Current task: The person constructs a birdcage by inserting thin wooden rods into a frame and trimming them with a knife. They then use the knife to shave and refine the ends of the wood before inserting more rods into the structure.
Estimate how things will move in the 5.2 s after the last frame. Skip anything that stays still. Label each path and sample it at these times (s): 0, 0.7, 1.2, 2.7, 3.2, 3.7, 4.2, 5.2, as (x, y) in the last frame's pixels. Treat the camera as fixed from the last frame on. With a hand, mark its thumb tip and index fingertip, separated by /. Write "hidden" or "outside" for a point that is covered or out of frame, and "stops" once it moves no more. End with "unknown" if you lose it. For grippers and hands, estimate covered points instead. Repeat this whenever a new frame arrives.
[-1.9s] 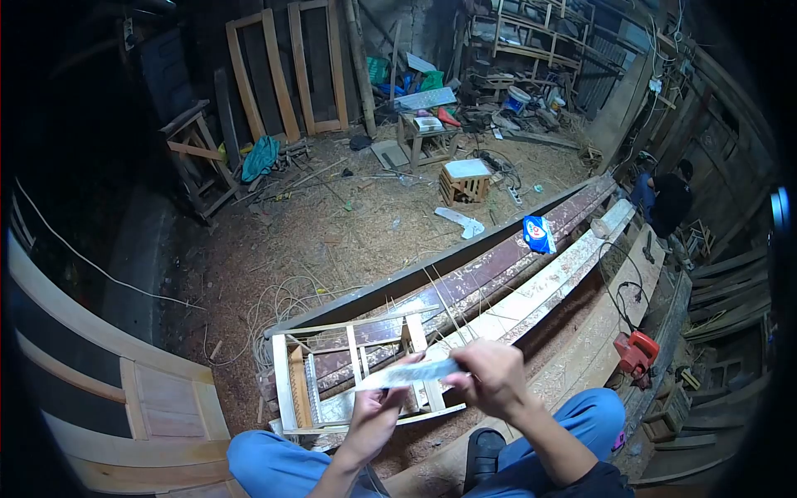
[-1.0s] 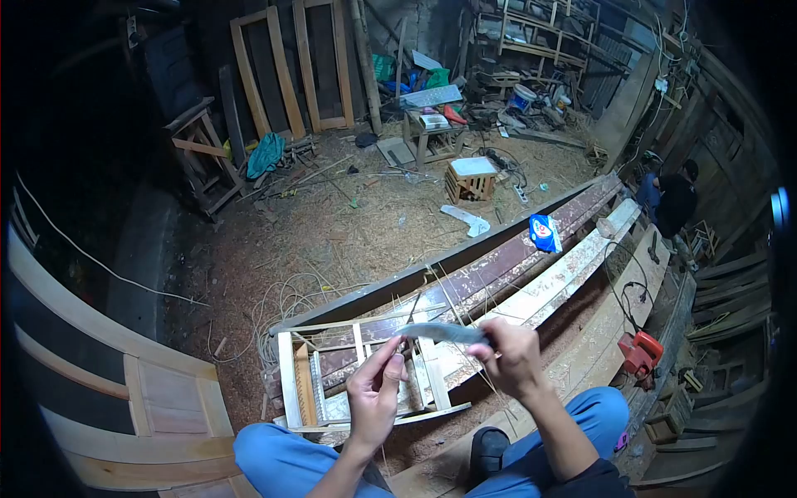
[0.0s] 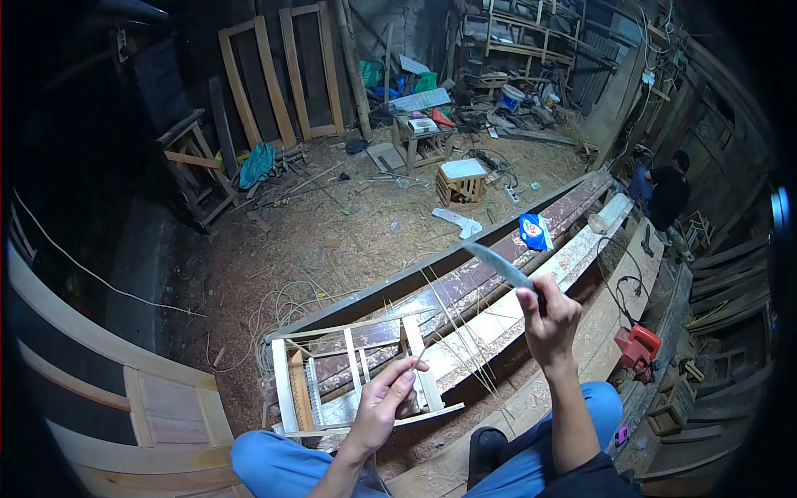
steel knife with dark handle: (512, 274) (446, 361) (510, 292) (415, 393) (467, 329) (480, 331) (432, 356) (430, 364)
thin wooden rod: (412, 366) (408, 392) (403, 358) (437, 373) (424, 377) (370, 359) (415, 379) (407, 388)
left hand: (411, 373)/(429, 367) (418, 379)/(433, 383) (396, 368)/(407, 374) (430, 398)/(431, 385) (421, 382)/(422, 380) (366, 369)/(380, 370) (417, 385)/(427, 380) (418, 382)/(431, 373)
right hand: (517, 285)/(527, 290) (445, 367)/(490, 354) (508, 299)/(536, 307) (422, 396)/(466, 378) (471, 337)/(504, 328) (478, 340)/(512, 335) (435, 365)/(476, 352) (442, 369)/(469, 358)

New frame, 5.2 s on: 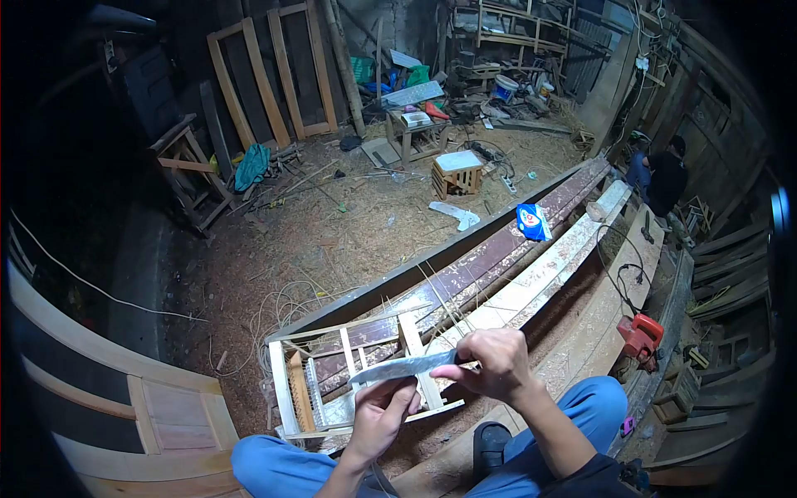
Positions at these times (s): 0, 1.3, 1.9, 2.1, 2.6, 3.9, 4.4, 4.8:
steel knife with dark handle: (423, 364) (443, 349) (523, 277) (424, 372) (473, 330) (405, 373) (509, 282) (401, 399)
thin wooden rod: (401, 388) (397, 376) (360, 368) (371, 367) (421, 374) (394, 395) (393, 367) (404, 365)
left hand: (412, 382)/(425, 373) (397, 377)/(409, 378) (352, 384)/(364, 354) (364, 386)/(376, 355) (417, 385)/(430, 360) (408, 385)/(414, 363) (385, 377)/(395, 363) (406, 377)/(411, 359)
right hand: (435, 369)/(464, 357) (450, 358)/(491, 344) (528, 289)/(559, 303) (432, 382)/(473, 368) (480, 338)/(525, 331) (420, 377)/(460, 365) (512, 295)/(540, 305) (415, 402)/(455, 383)

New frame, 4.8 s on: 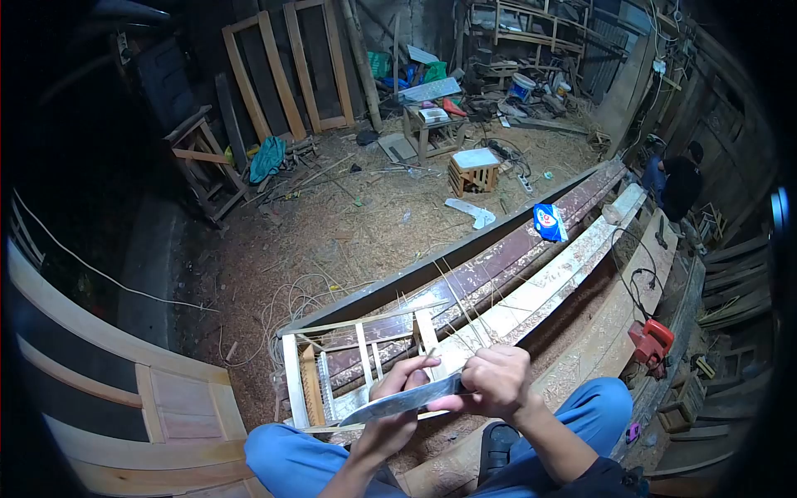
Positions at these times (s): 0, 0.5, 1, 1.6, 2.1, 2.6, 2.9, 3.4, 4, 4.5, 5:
steel knife with dark handle: (418, 397) (431, 381) (468, 347) (429, 381) (432, 400) (470, 356) (419, 402) (455, 356) (410, 397) (440, 377) (457, 352)
thin wooden rod: (422, 362) (418, 395) (417, 371) (403, 375) (413, 415) (412, 378) (439, 385) (422, 375) (410, 367) (401, 399) (382, 379)
left hand: (424, 375)/(430, 356) (427, 391)/(434, 366) (418, 374)/(433, 370) (408, 381)/(412, 365) (430, 401)/(437, 387) (411, 384)/(419, 373) (433, 400)/(435, 383) (430, 379)/(435, 368) (410, 388)/(412, 361) (419, 395)/(428, 368) (384, 384)/(390, 364)
right hand: (433, 400)/(473, 382) (448, 384)/(487, 370) (480, 348)/(530, 341) (437, 394)/(490, 375) (451, 398)/(494, 387) (478, 369)/(520, 361) (435, 406)/(479, 392) (464, 363)/(517, 356) (424, 404)/(467, 388) (452, 381)/(499, 371) (465, 367)/(506, 362)

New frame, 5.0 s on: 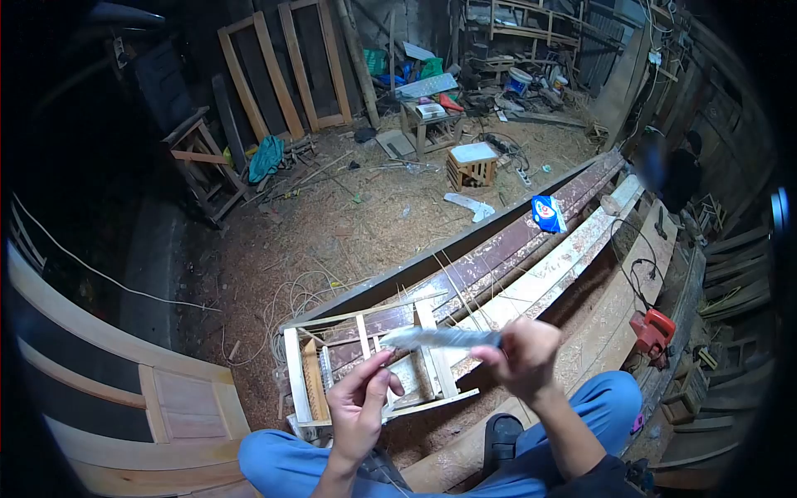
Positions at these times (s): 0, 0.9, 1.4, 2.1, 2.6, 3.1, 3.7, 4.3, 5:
steel knife with dark handle: (457, 337) (470, 330) (436, 354) (430, 358) (421, 375) (516, 261) (499, 302) (430, 370) (438, 356)
thin wooden rod: (382, 366) (398, 359) (371, 336) (424, 396) (420, 389) (438, 381) (434, 370) (418, 383) (420, 388)
left hand: (385, 371)/(390, 351) (391, 371)/(401, 352) (364, 334)/(377, 311) (420, 373)/(430, 345) (420, 377)/(426, 368) (436, 387)/(445, 399) (431, 374)/(439, 375) (434, 367)/(437, 365) (426, 364)/(431, 365)
right hand: (465, 352)/(506, 347) (475, 345)/(518, 342) (448, 369)/(496, 357) (444, 368)/(486, 357) (437, 383)/(479, 364) (524, 271)/(555, 289) (506, 315)/(545, 319) (449, 374)/(491, 364) (449, 362)/(496, 350)

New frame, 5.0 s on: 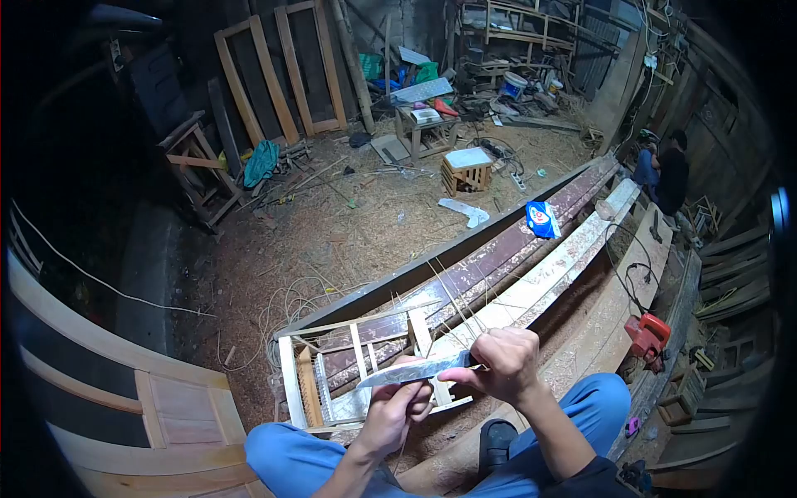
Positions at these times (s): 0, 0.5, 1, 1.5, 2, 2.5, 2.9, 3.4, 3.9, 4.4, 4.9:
steel knife with dark handle: (430, 367) (445, 370) (447, 371) (430, 372) (428, 375) (426, 375) (501, 286) (474, 313) (482, 310) (450, 343) (435, 370)
thin wooden rod: (412, 398) (409, 400) (412, 395) (414, 395) (420, 395) (423, 396) (426, 378) (426, 380) (429, 376) (423, 373) (409, 391)
right hand: (440, 373)/(487, 361) (454, 381)/(499, 368) (455, 382)/(502, 371) (443, 379)/(485, 368) (440, 381)/(488, 370) (440, 380)/(480, 368) (511, 295)/(543, 311) (481, 325)/(519, 330) (489, 319)/(525, 327) (459, 351)/(501, 345) (447, 376)/(489, 368)

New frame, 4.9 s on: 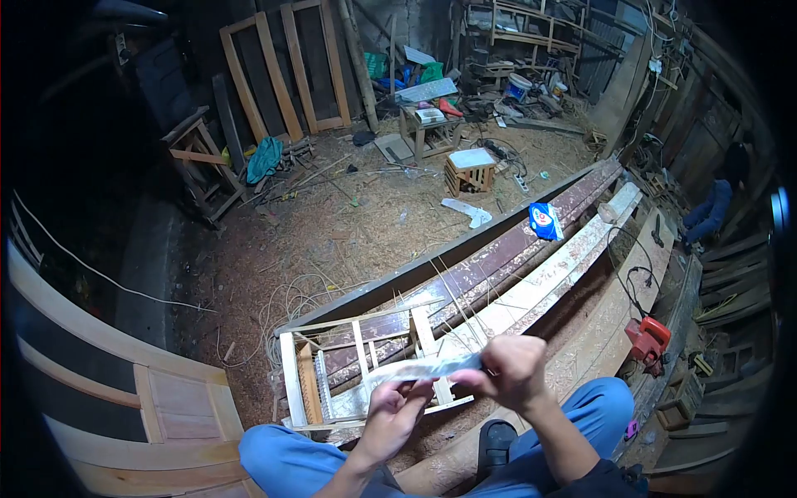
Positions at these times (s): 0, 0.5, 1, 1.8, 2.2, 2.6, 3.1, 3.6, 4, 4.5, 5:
steel knife with dark handle: (438, 367) (465, 346) (502, 306) (471, 334) (489, 300) (424, 383) (486, 312) (451, 340) (423, 383) (424, 378) (493, 322)
thin wooden rod: (412, 388) (431, 371) (433, 373) (424, 371) (432, 382) (420, 399) (418, 376) (427, 377) (419, 398) (422, 395) (428, 380)
right hand: (451, 373)/(493, 366) (475, 355)/(514, 352) (508, 314)/(539, 325) (482, 343)/(519, 344) (494, 309)/(528, 319) (438, 390)/(480, 377) (494, 324)/(526, 334) (461, 350)/(501, 347) (439, 389)/(480, 379) (440, 384)/(481, 373) (501, 337)/(535, 340)

